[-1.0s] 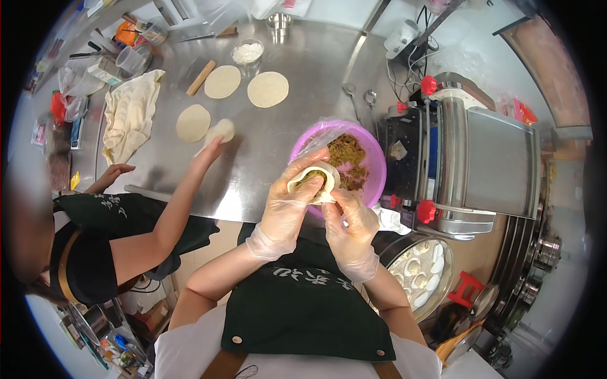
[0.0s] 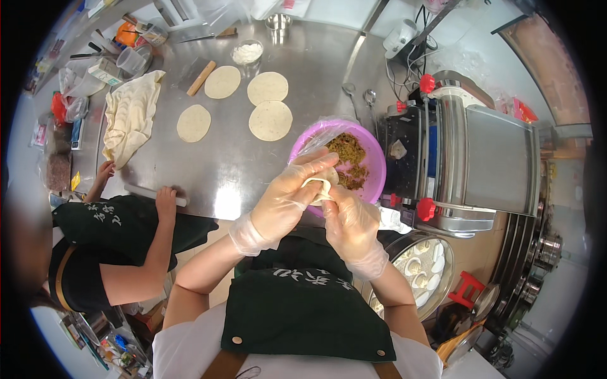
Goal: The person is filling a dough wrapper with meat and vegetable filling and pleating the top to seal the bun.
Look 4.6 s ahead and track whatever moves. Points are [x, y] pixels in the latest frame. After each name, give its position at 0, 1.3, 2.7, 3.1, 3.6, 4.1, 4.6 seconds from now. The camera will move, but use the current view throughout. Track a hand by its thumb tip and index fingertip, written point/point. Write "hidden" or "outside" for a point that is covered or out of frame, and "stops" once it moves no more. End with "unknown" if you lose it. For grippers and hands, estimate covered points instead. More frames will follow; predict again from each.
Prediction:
filled dough bun: [320, 187] [324, 187] [324, 222] [351, 221] [367, 222] [353, 221] [261, 235]
left hand: [320, 187]/[334, 160] [328, 190]/[336, 161] [362, 208]/[370, 198] [346, 163]/[381, 198] [351, 177]/[390, 203] [327, 211]/[362, 195] [243, 210]/[281, 214]
right hand: [327, 200]/[331, 189] [331, 193]/[334, 183] [347, 238]/[346, 232] [362, 234]/[358, 223] [370, 233]/[387, 222] [352, 232]/[371, 227] [261, 250]/[265, 222]

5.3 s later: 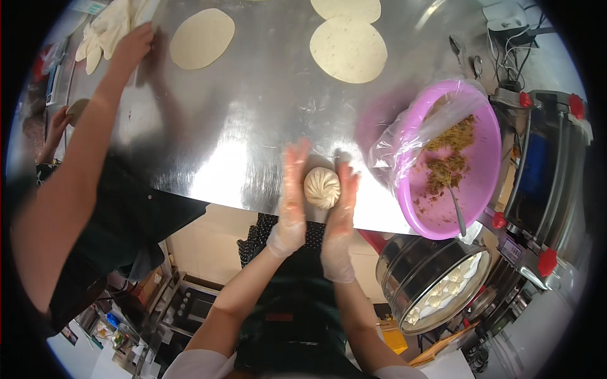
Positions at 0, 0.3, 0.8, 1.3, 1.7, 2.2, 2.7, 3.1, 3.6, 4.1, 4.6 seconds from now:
filled dough bun: [322, 188] [322, 189] [326, 191] [326, 192] [329, 194] [331, 194] [330, 191] [335, 188] stops
left hand: [293, 216]/[294, 150] [301, 219]/[306, 153] [295, 217]/[302, 156] [304, 218]/[309, 156] [289, 222]/[306, 159] [296, 221]/[310, 161] [303, 227]/[315, 164] [301, 220]/[307, 159] [285, 213]/[290, 156] [261, 209]/[254, 154] [284, 215]/[258, 159]
right hand: [341, 225]/[351, 168] [352, 220]/[357, 168] [364, 216]/[356, 160] [361, 221]/[341, 165] [371, 233]/[359, 163] [371, 232]/[355, 164] [365, 226]/[353, 167] [378, 228]/[370, 165] [347, 235]/[365, 192] [432, 235]/[431, 206] [437, 235]/[430, 200]

